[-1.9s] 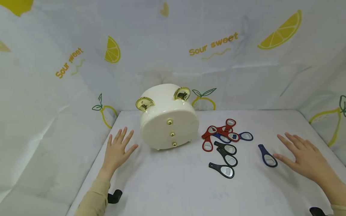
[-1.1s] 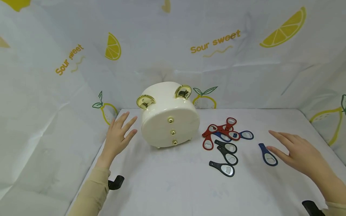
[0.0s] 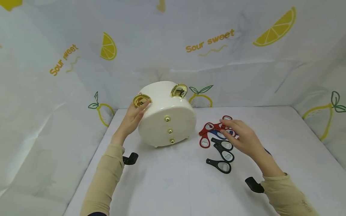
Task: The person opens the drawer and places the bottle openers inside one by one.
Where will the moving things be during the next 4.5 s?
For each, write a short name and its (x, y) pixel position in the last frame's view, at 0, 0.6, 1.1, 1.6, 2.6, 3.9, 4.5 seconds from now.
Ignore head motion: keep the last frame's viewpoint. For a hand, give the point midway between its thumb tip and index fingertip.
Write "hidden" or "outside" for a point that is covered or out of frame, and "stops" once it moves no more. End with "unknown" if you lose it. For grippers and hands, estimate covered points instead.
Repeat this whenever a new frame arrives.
cream top drawer with gold knob: (167, 116) (167, 116) (167, 116) (167, 116) (168, 118) (172, 133) (173, 135)
right hand: (226, 128) (198, 126) (179, 121) (173, 121) (172, 123) (179, 143) (181, 147)

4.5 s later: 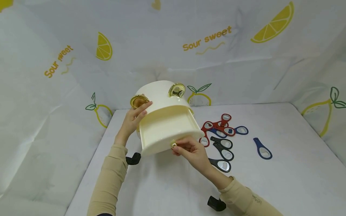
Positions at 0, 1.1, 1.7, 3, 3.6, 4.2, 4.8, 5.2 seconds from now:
black bottle opener: (224, 152) (224, 152) (224, 152) (224, 152) (224, 151) (225, 152) (227, 144) (224, 129)
right hand: (179, 147) (198, 141) (227, 143) (231, 158) (232, 156) (233, 157) (237, 147) (237, 134)

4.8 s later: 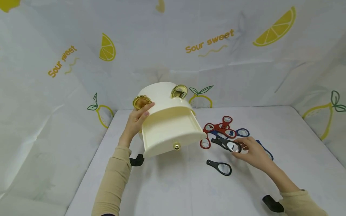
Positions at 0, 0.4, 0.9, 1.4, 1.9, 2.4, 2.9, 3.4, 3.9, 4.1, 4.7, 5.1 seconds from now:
black bottle opener: (230, 145) (228, 130) (222, 115) (200, 107) (181, 110) (167, 117) (164, 125) stops
right hand: (238, 149) (238, 135) (231, 119) (211, 110) (190, 112) (177, 119) (173, 126) (172, 127) (173, 128) (172, 126) (178, 121) (193, 112)

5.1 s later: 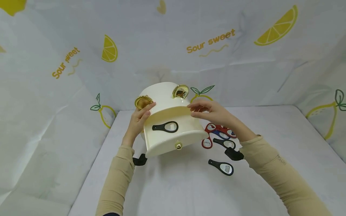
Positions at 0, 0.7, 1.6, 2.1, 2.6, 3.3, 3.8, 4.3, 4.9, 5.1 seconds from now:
black bottle opener: (225, 143) (225, 143) (225, 143) (225, 143) (224, 143) (224, 143) (227, 141) (228, 134) (221, 125) (217, 121)
right hand: (195, 112) (230, 109) (239, 132) (237, 140) (235, 145) (236, 146) (238, 144) (240, 138) (236, 128) (233, 125)

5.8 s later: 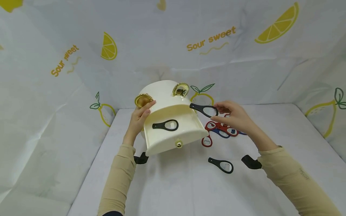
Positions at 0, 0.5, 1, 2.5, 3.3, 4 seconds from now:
black bottle opener: (205, 110) (187, 109) (172, 115) (168, 125) stops
right hand: (217, 113) (198, 112) (184, 116) (177, 124) (184, 118) (215, 116)

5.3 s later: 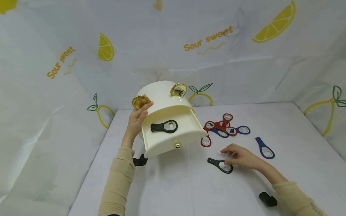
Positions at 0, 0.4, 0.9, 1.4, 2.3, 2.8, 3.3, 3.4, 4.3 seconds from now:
black bottle opener: (221, 165) (221, 165) (221, 164) (222, 161) (238, 132) (224, 120) (204, 110) (201, 110) (174, 119)
right hand: (228, 159) (230, 167) (230, 167) (232, 165) (249, 136) (237, 124) (216, 114) (213, 114) (185, 120)

